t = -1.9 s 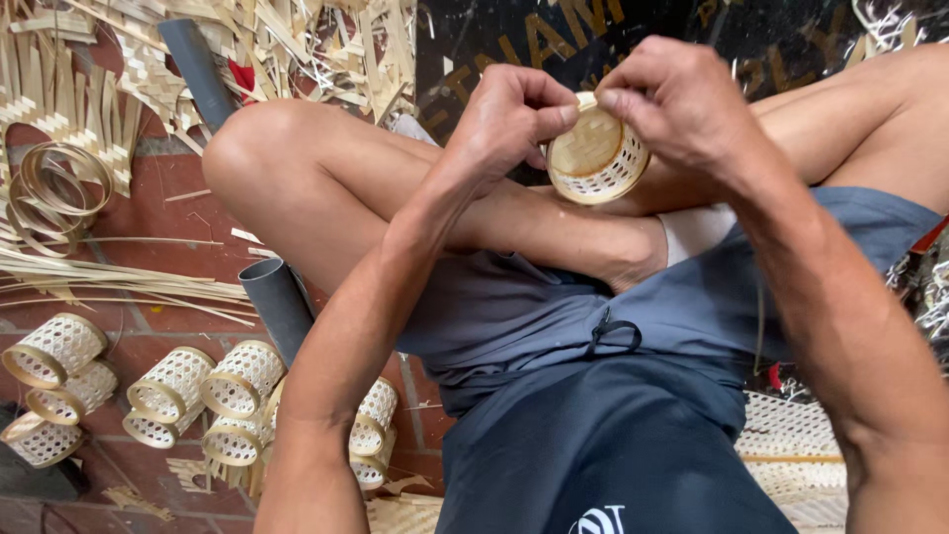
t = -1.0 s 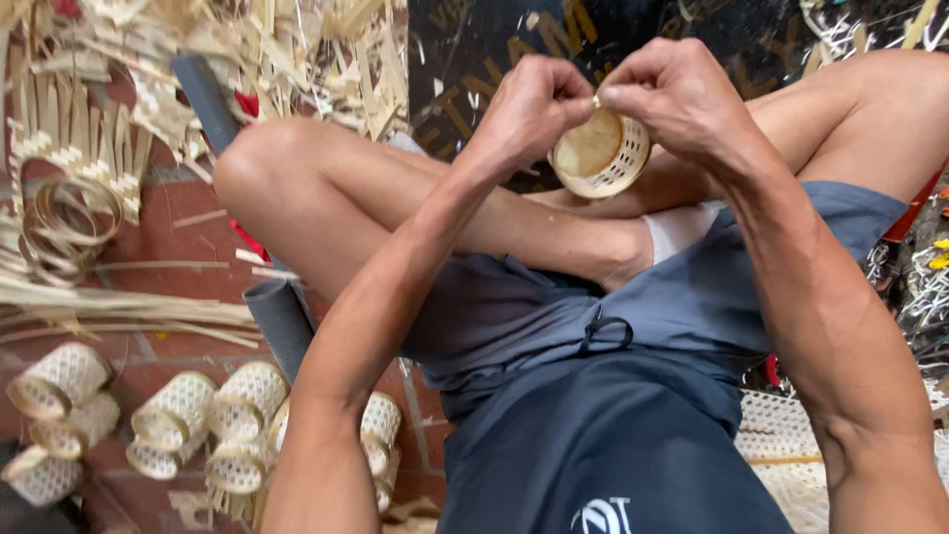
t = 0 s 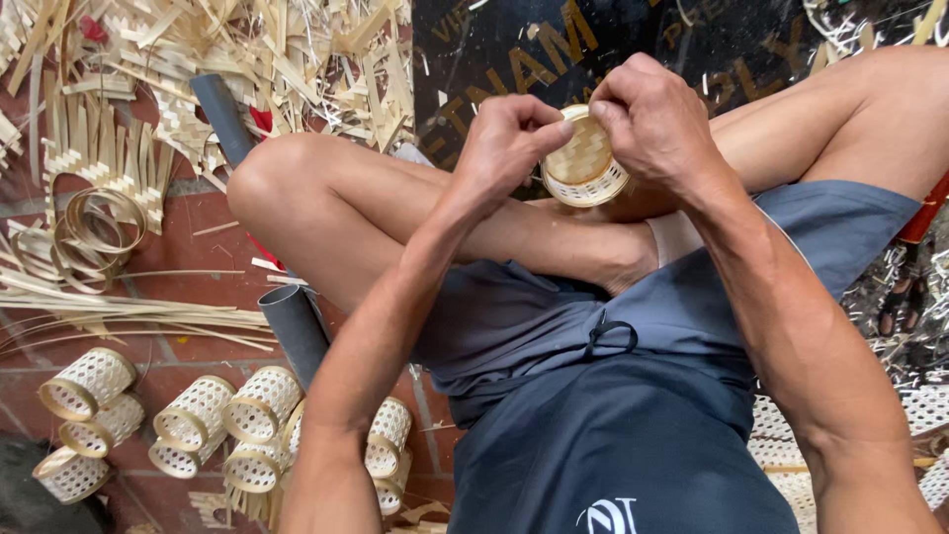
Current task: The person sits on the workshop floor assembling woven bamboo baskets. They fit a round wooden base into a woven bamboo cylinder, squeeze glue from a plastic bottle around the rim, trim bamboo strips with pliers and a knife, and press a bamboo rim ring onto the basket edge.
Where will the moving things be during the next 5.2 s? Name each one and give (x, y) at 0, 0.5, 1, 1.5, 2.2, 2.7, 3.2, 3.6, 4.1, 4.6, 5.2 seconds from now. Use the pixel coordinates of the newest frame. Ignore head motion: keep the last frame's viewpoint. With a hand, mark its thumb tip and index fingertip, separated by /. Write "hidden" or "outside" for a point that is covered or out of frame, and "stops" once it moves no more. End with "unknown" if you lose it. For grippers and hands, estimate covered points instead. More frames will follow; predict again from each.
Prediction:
woven bamboo basket: (586, 157) (588, 153) (582, 150) (584, 149) (586, 119) (582, 107) (609, 137) (612, 144) (617, 153) (619, 148) (626, 152)
thin bamboo strip: (580, 111) (575, 108) (572, 105) (592, 102) (585, 67) (580, 50) (615, 74) (617, 119) (621, 139) (623, 125) (631, 126)
left hand: (570, 122)/(567, 120) (563, 118)/(563, 118) (559, 130)/(566, 102) (577, 102)/(582, 85) (548, 101)/(555, 93) (544, 73)/(559, 69) (572, 107)/(585, 98) (586, 140)/(596, 123) (587, 149)/(598, 140) (589, 137)/(600, 130) (611, 145)/(614, 136)
right hand: (597, 107)/(601, 106) (591, 101)/(594, 98) (589, 100)/(593, 97) (611, 101)/(615, 101) (613, 58)/(617, 57) (607, 42)/(610, 37) (639, 74)/(636, 56) (641, 121)/(638, 105) (651, 142)/(642, 127) (650, 128)/(652, 115) (643, 123)/(656, 110)

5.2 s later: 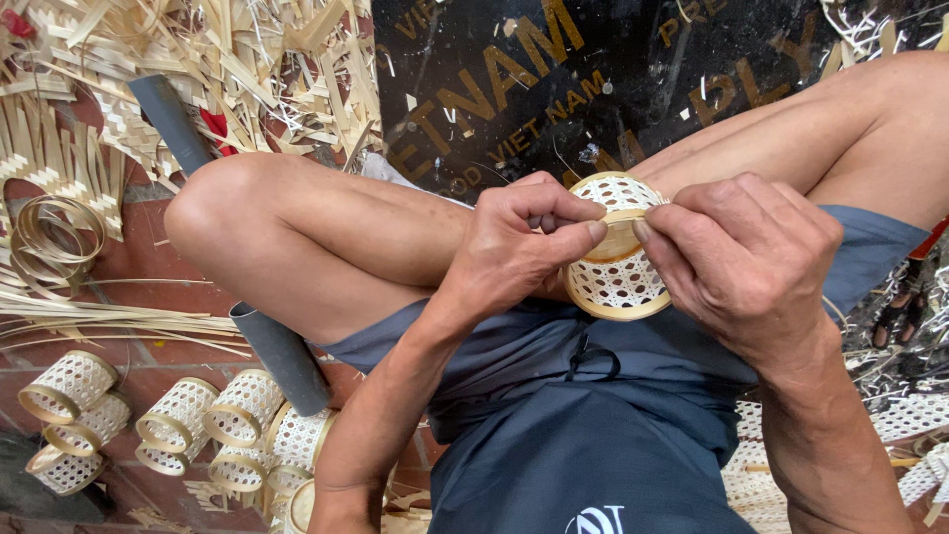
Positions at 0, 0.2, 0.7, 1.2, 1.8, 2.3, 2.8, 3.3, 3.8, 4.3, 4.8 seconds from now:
woven bamboo basket: (618, 246) (621, 250) (599, 271) (561, 292) (643, 367) (619, 157) (621, 117) (605, 148) (598, 150) (601, 157) (610, 161)
thin bamboo strip: (626, 215) (628, 218) (670, 234) (945, 282) (699, 234) (816, 98) (670, 94) (593, 91) (591, 91) (612, 101) (610, 107)
left hand: (602, 230)/(606, 215) (600, 237)/(602, 221) (556, 225)/(564, 198) (534, 247)/(560, 221) (589, 280)/(614, 270) (574, 133)/(605, 102) (580, 86)/(604, 55) (581, 106)/(580, 99) (582, 103)/(577, 106) (587, 110)/(589, 94) (583, 152)/(593, 129)
right hand: (641, 218)/(657, 213) (655, 228)/(671, 229) (703, 268)/(723, 257) (631, 291)/(647, 280) (793, 216)/(805, 204) outside outside (610, 95)/(608, 91) (609, 100)/(606, 101) (620, 113)/(633, 78) (630, 109)/(639, 109)

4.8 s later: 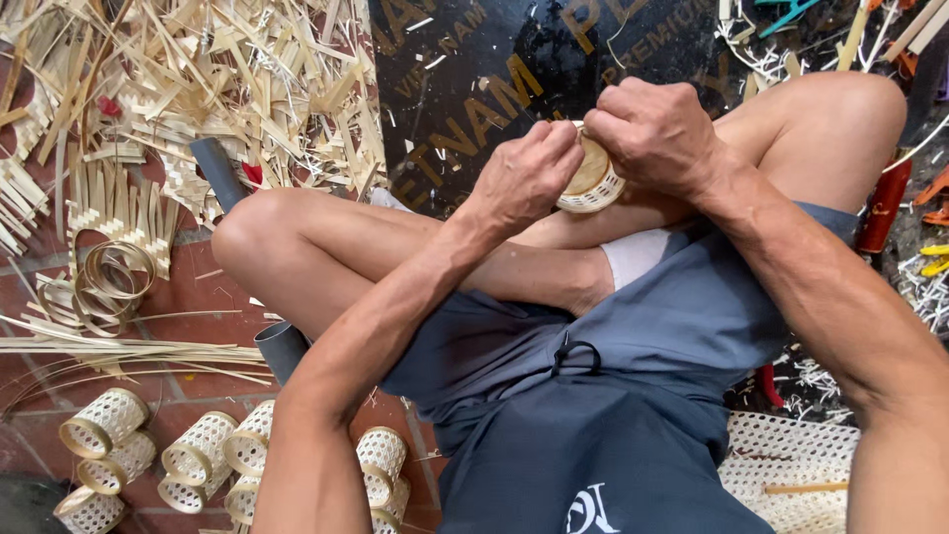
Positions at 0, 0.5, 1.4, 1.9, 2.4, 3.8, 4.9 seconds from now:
woven bamboo basket: (589, 171) (571, 174) (531, 177) (550, 178) (554, 179) (564, 179) (657, 244)
thin bamboo strip: (583, 128) (567, 149) (517, 163) hidden hidden hidden hidden
plastic glue bottle with red cap: outside outside outside outside outside outside (934, 210)
left hand: (565, 165)/(571, 146) (541, 175)/(543, 145) (509, 182)/(512, 170) (514, 191)/(509, 157) (514, 184)/(514, 164) (571, 239)/(541, 131) (626, 305)/(623, 176)
right hand: (600, 129)/(606, 128) (583, 164)/(572, 165) (518, 169)/(514, 182) (623, 167)/(616, 158) (590, 185)/(596, 186) (660, 150)/(650, 122) (859, 243)/(913, 193)

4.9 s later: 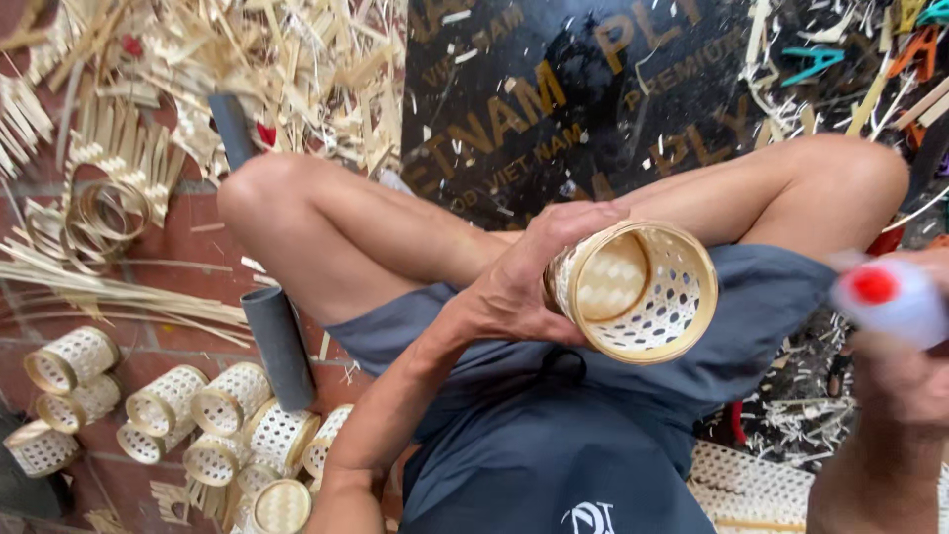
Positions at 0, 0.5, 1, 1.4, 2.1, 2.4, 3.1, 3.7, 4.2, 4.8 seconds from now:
woven bamboo basket: (633, 291) (593, 353) (601, 368) (593, 366) (581, 353) (581, 354) (548, 320) (558, 312) (578, 301) (584, 311)
plastic glue bottle with red cap: (894, 301) (676, 375) (694, 413) (696, 390) (765, 390) (775, 385) (754, 422) (761, 424) (685, 431) (705, 430)
left hand: (595, 344)/(611, 221) (562, 393)/(574, 288) (562, 403)/(585, 306) (563, 398)/(575, 297) (551, 390)/(551, 288) (552, 395)/(551, 285) (546, 388)/(498, 259) (551, 392)/(518, 260) (572, 377)/(534, 245) (575, 390)/(546, 254)
right hand: (823, 319)/(878, 281) (696, 376)/(733, 320) (710, 408)/(734, 341) (727, 396)/(741, 323) (759, 387)/(784, 323) (763, 391)/(771, 334) (766, 414)/(778, 357) (762, 430)/(774, 370) (696, 428)/(719, 371) (721, 427)/(726, 370)

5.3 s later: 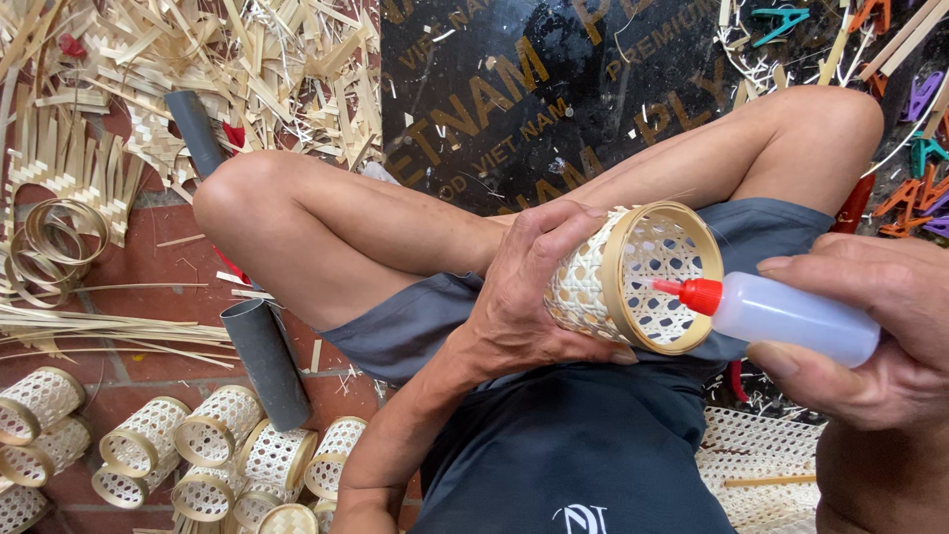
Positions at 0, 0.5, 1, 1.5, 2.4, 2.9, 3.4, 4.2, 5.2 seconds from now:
woven bamboo basket: (633, 279) (646, 295) (586, 205) (599, 271) (603, 326) (610, 317) (592, 326) (573, 331) (503, 141)
plastic glue bottle with red cap: (786, 317) (793, 347) (820, 226) (813, 296) (643, 298) (618, 316) (587, 338) (561, 294) (688, 194)
left hand: (622, 358)/(594, 213) (627, 371)/(622, 227) (569, 276)/(557, 155) (547, 334)/(569, 189) (564, 397)/(594, 244) (563, 379)/(604, 247) (560, 358)/(580, 252) (544, 377)/(584, 244) (420, 166)/(542, 125)
right hand: (765, 335)/(783, 263) (755, 369)/(779, 287) (809, 261)/(822, 198) (800, 310)/(822, 241) (697, 362)/(656, 283) (674, 386)/(633, 314) (652, 403)/(610, 321) (638, 359)/(611, 298) (685, 211)/(709, 159)

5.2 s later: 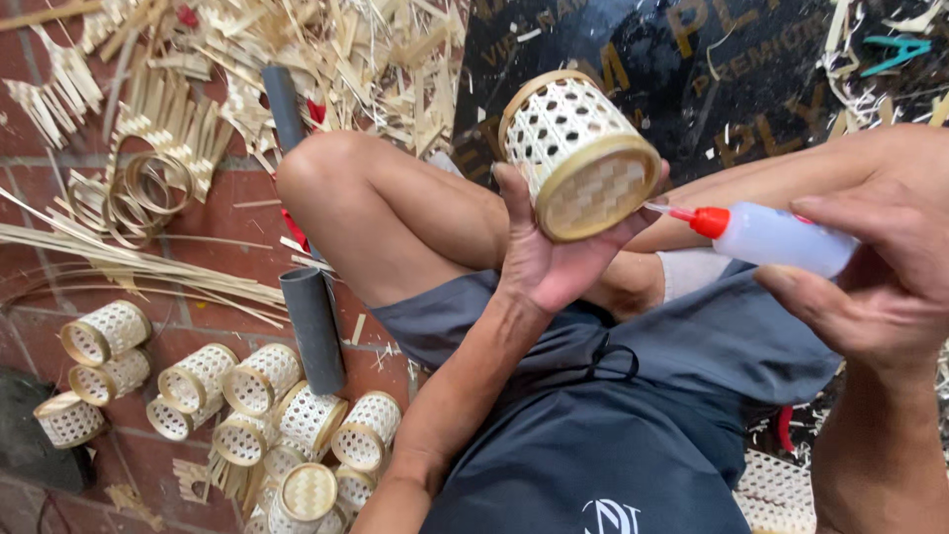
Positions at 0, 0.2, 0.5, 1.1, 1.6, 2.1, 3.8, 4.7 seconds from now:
woven bamboo basket: (578, 156) (587, 155) (600, 165) (560, 160) (562, 160) (607, 179) (648, 47) (99, 269)
plastic glue bottle with red cap: (776, 239) (713, 235) (665, 235) (729, 207) (693, 205) (689, 171) hidden hidden
left hand: (490, 172)/(621, 143) (495, 168)/(625, 141) (505, 175)/(649, 156) (510, 180)/(594, 152) (521, 183)/(599, 154) (533, 186)/(636, 165) (602, 74)/(591, 78) (94, 286)/(95, 282)
right hand: (769, 257)/(808, 206) (711, 253)/(746, 202) (663, 254)/(682, 200) (703, 226)/(742, 181) (685, 211)/(717, 188) (677, 190)/(720, 146) unknown

